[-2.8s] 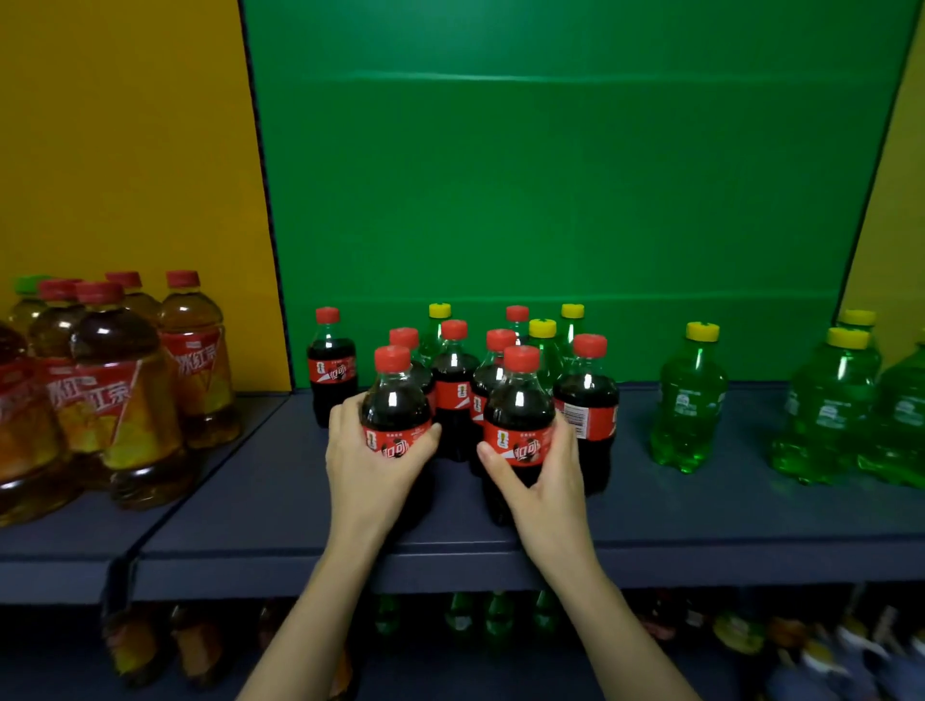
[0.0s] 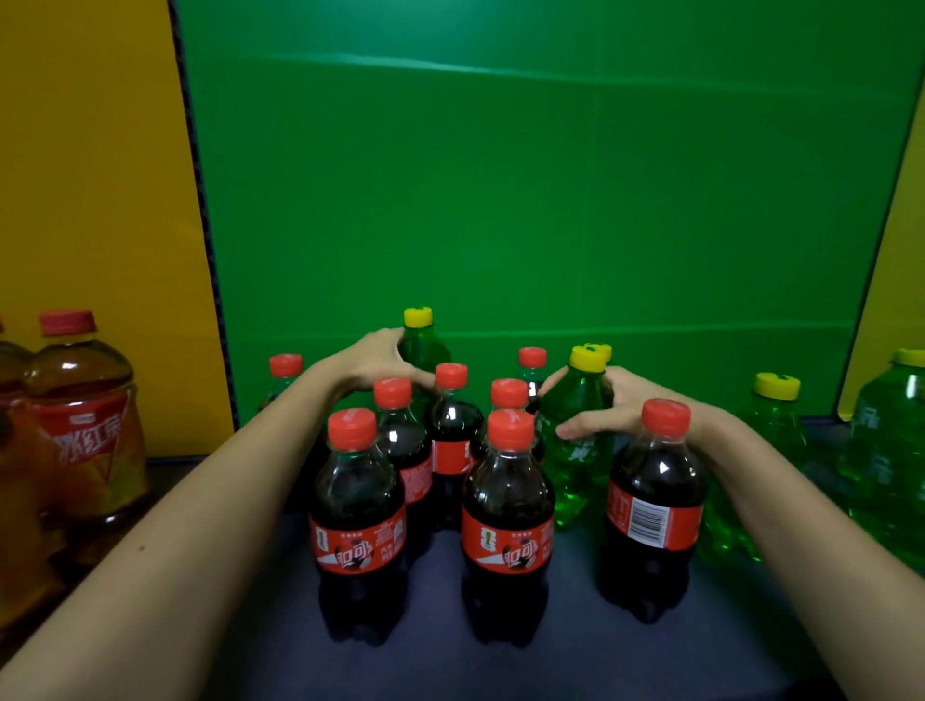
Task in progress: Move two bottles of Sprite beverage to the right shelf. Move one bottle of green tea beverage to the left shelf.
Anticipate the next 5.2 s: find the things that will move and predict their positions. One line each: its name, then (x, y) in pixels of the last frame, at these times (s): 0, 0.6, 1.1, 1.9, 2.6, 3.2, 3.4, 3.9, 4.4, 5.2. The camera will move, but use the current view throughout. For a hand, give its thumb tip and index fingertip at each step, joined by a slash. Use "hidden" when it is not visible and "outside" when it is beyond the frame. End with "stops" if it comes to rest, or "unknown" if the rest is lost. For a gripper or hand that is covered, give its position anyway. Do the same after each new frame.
green Sprite bottle with yellow cap: (421, 369) (462, 199) (839, 261) (779, 501) (764, 482) (764, 482) hidden hidden hidden hidden
green Sprite bottle with yellow cap: (578, 434) (688, 264) outside (886, 497) (874, 481) hidden hidden hidden hidden hidden
left hand: (448, 391)/(435, 358) (514, 216)/(474, 175) outside/(861, 237) (848, 512)/(737, 447) (836, 555)/(778, 494) outside unknown
right hand: (556, 442)/(535, 407) (659, 242)/(685, 203) outside (837, 484)/(846, 412) (899, 556)/(891, 464) outside outside unknown

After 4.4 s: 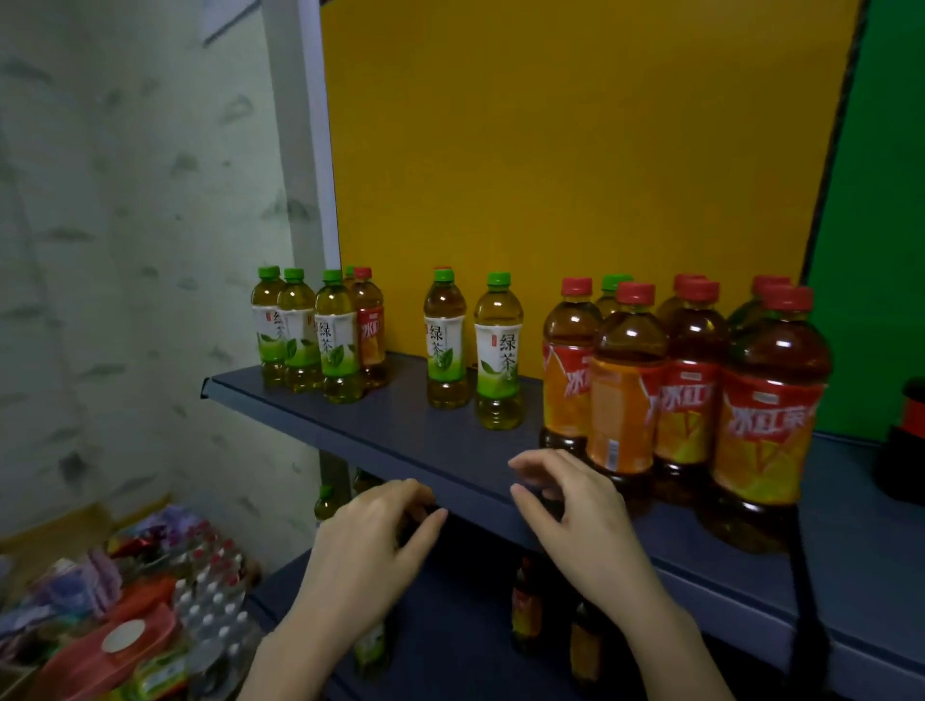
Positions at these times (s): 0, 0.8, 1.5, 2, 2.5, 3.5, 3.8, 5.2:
green tea bottle with white label: (499, 351) (499, 351) (517, 344) (515, 346) (515, 345) (488, 325) (407, 308) (361, 335)
green tea bottle with white label: (610, 311) (610, 311) (610, 311) (610, 311) (604, 326) (579, 208) (517, 169) (401, 345)
left hand: (447, 513)/(444, 498) (489, 380)/(479, 335) (525, 357)/(506, 325) (526, 362)/(511, 335) (525, 363)/(514, 332) (496, 339)/(485, 300) (405, 321)/(408, 289) (328, 335)/(342, 300)
right hand: (511, 483)/(503, 459) (489, 388)/(523, 343) (469, 353)/(497, 314) (615, 284)/(625, 270) (619, 330)/(602, 309) (553, 181)/(577, 146) (484, 135)/(518, 90) (390, 267)/(406, 257)

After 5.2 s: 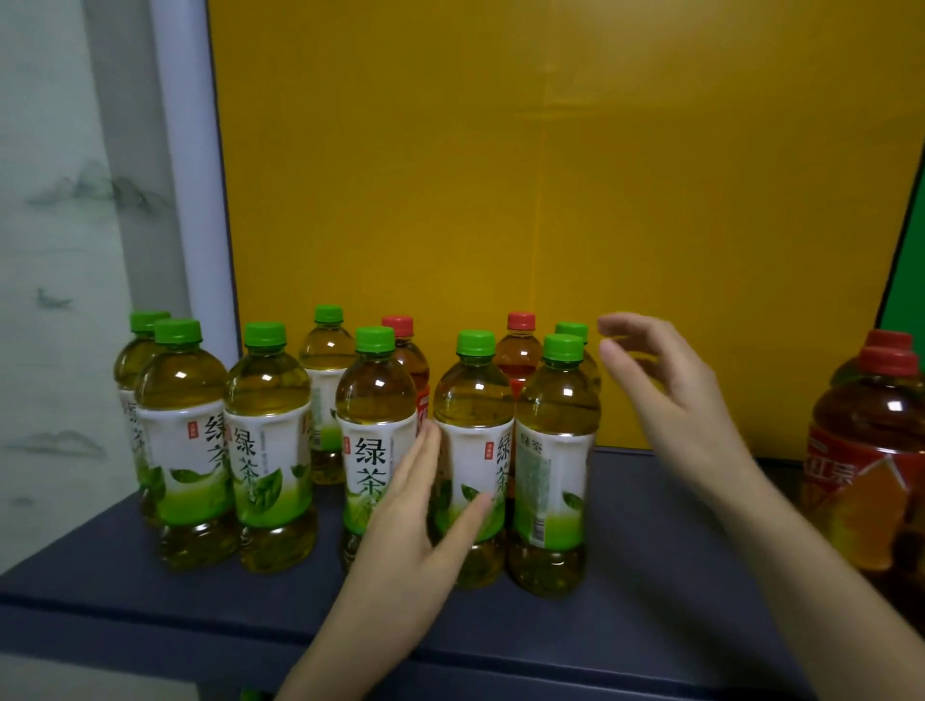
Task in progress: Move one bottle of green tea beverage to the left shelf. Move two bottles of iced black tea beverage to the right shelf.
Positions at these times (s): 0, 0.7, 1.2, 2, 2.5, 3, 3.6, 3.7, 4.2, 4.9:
iced black tea bottle with red cap: (408, 397) (408, 397) (408, 405) (412, 264) (573, 148) (775, 399) (750, 481) (759, 483) (769, 483) (765, 479)
iced black tea bottle with red cap: (517, 369) (517, 369) (541, 330) (580, 267) (794, 151) outside outside (907, 528) (902, 513) (883, 514)
left hand: (495, 489)/(445, 396) (436, 312)/(429, 330) (439, 388)/(433, 371) (447, 212)/(436, 205) (614, 60)/(609, 48) (864, 312)/(872, 311) (839, 404)/(809, 397) (851, 404)/(805, 391) (839, 454)/(750, 401) (589, 510)/(501, 429)
right hand: (596, 339)/(591, 316) (524, 306)/(507, 307) unknown

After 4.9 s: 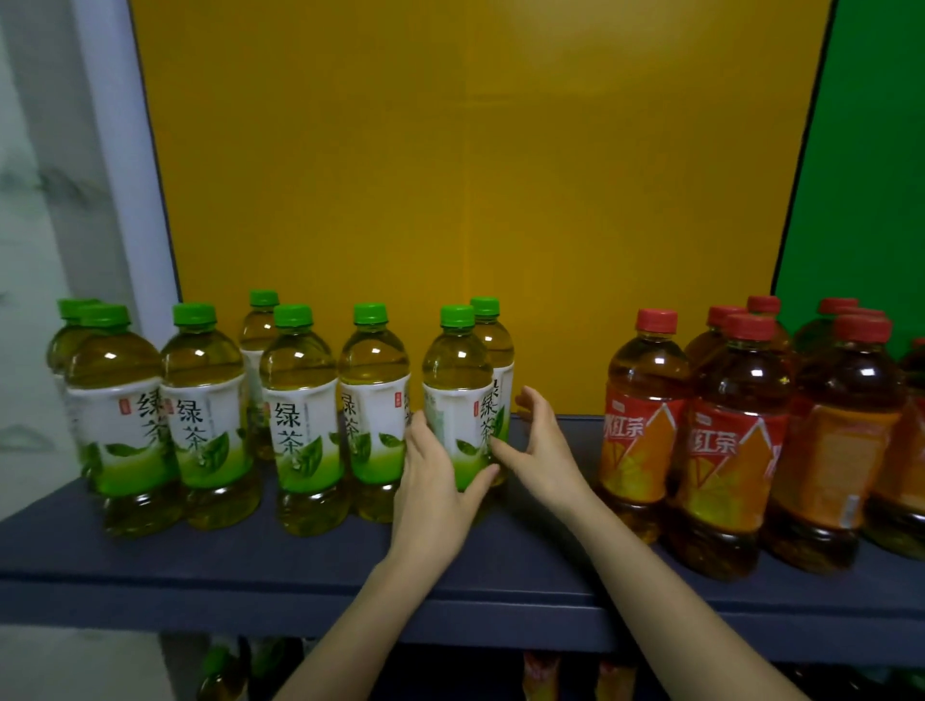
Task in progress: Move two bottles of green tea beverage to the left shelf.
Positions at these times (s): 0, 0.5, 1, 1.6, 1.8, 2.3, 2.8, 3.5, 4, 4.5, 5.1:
green tea bottle with white label: (374, 412) (374, 412) (374, 412) (374, 412) (354, 401) (365, 408) (487, 423) (505, 416) (514, 417) stops
green tea bottle with white label: (458, 412) (438, 397) (442, 390) (428, 381) stops
green tea bottle with white label: (493, 383) (495, 394) (501, 392) (495, 340) stops
green tea bottle with white label: (302, 419) (302, 419) (302, 419) (302, 419) (285, 414) (289, 419) (398, 422) (436, 415) stops
green tea bottle with white label: (262, 369) (262, 369) (262, 369) (262, 369) (262, 369) (262, 369) (262, 369) (262, 369) (262, 369) (262, 369) (292, 377)
left hand: (498, 463)/(421, 396) (459, 445)/(424, 410) (457, 438)/(427, 400) (326, 458)/(308, 424) (307, 470)/(254, 419) (318, 487)/(289, 435) (423, 498)/(389, 444) (464, 486)/(426, 435) (253, 466)/(225, 439) (234, 462)/(183, 411) (239, 467)/(215, 416)
right hand: (483, 438)/(517, 381) (480, 443)/(509, 400) (484, 440)/(510, 400) (398, 432)/(409, 381) (334, 438)/(378, 370) (335, 459)/(381, 407) (455, 486)/(499, 414) (472, 477)/(507, 413) (417, 460)/(416, 425) (271, 404)/(309, 364) (269, 421)/(319, 392)

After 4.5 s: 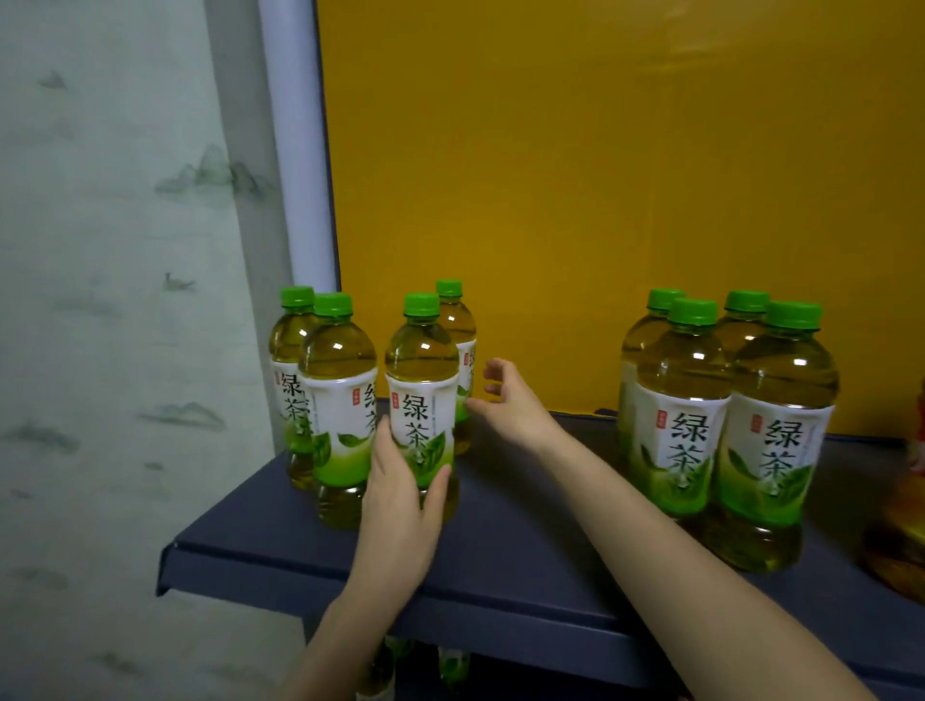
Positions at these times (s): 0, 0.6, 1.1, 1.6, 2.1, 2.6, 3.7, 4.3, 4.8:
green tea bottle with white label: (422, 408) (430, 404) (472, 392) (504, 386) stops
green tea bottle with white label: (455, 364) (484, 373) (550, 389) (570, 389) (566, 333) stops
green tea bottle with white label: (340, 409) (340, 409) (340, 409) (340, 409) (340, 409) (342, 406) (562, 422) (576, 418) (575, 417)
green tea bottle with white label: (295, 387) (295, 387) (295, 387) (295, 387) (295, 387) (295, 387) (423, 397) (489, 416) (489, 412)
left hand: (445, 462)/(392, 404) (447, 467)/(415, 410) (496, 453)/(452, 407) (525, 444)/(482, 404) (417, 497)/(414, 474) (287, 467)/(271, 439) (473, 453)/(445, 411) (517, 501)/(481, 435) (502, 490)/(470, 424)
right hand: (458, 400)/(486, 359) (451, 417)/(492, 388) (526, 443)/(579, 401) (543, 443)/(595, 401) (444, 475)/(474, 401) (323, 486)/(340, 431) (518, 480)/(549, 435) (547, 496)/(581, 444) (559, 496)/(591, 444)

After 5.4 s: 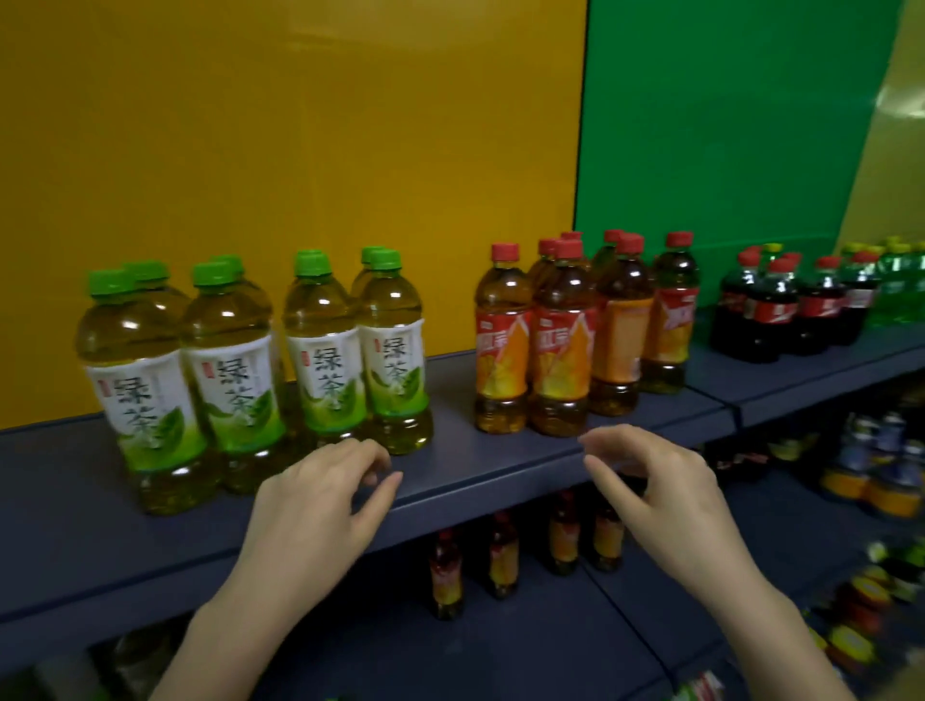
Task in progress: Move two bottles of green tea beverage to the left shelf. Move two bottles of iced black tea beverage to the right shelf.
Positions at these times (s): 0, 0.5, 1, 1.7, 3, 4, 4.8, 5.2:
iced black tea bottle with red cap: (671, 312) (671, 312) (671, 312) (679, 291) (616, 297) (639, 289) stops
iced black tea bottle with red cap: (610, 267) (610, 267) (610, 267) (610, 267) (583, 302) (657, 280) stops
iced black tea bottle with red cap: (622, 325) (622, 325) (622, 325) (622, 325) (622, 325) (612, 318) (602, 325) (615, 318)
iced black tea bottle with red cap: hidden (665, 295) (665, 295) (665, 295) (665, 295) (665, 295) (671, 296) (733, 288)
left hand: (397, 478)/(389, 482) (694, 485)/(663, 483) (728, 358)/(700, 321) (640, 310)/(599, 301) (604, 319)/(558, 300) (628, 352)/(598, 309) (642, 342)/(575, 324) (650, 335)/(605, 317)
right hand: (585, 461)/(576, 440) (803, 463)/(786, 445) (731, 364)/(724, 335) (664, 325)/(659, 293) (610, 327)/(600, 300) (578, 333)/(563, 289) (606, 345)/(584, 312) (668, 339)/(648, 304)

